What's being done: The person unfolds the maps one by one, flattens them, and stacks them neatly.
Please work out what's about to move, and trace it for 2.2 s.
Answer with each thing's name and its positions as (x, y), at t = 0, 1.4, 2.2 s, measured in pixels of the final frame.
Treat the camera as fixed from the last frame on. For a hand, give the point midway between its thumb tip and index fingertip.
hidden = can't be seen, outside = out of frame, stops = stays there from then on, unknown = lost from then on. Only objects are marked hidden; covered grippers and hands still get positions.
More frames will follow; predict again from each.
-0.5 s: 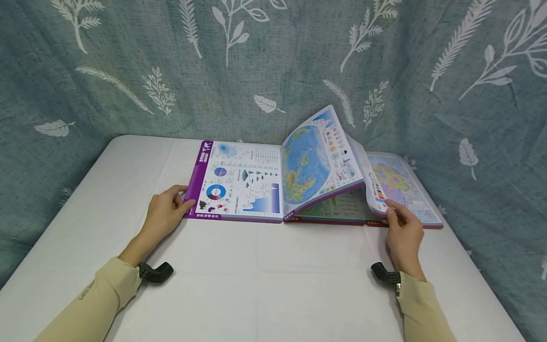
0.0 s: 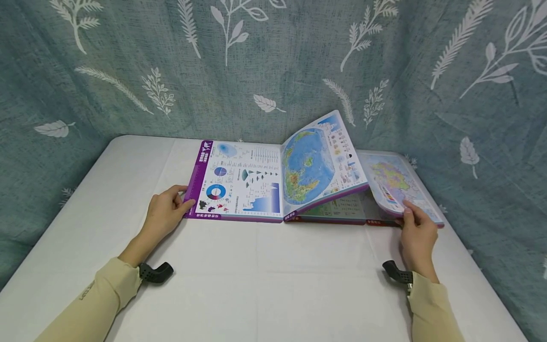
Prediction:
right hand: (407, 203) (431, 211) unknown

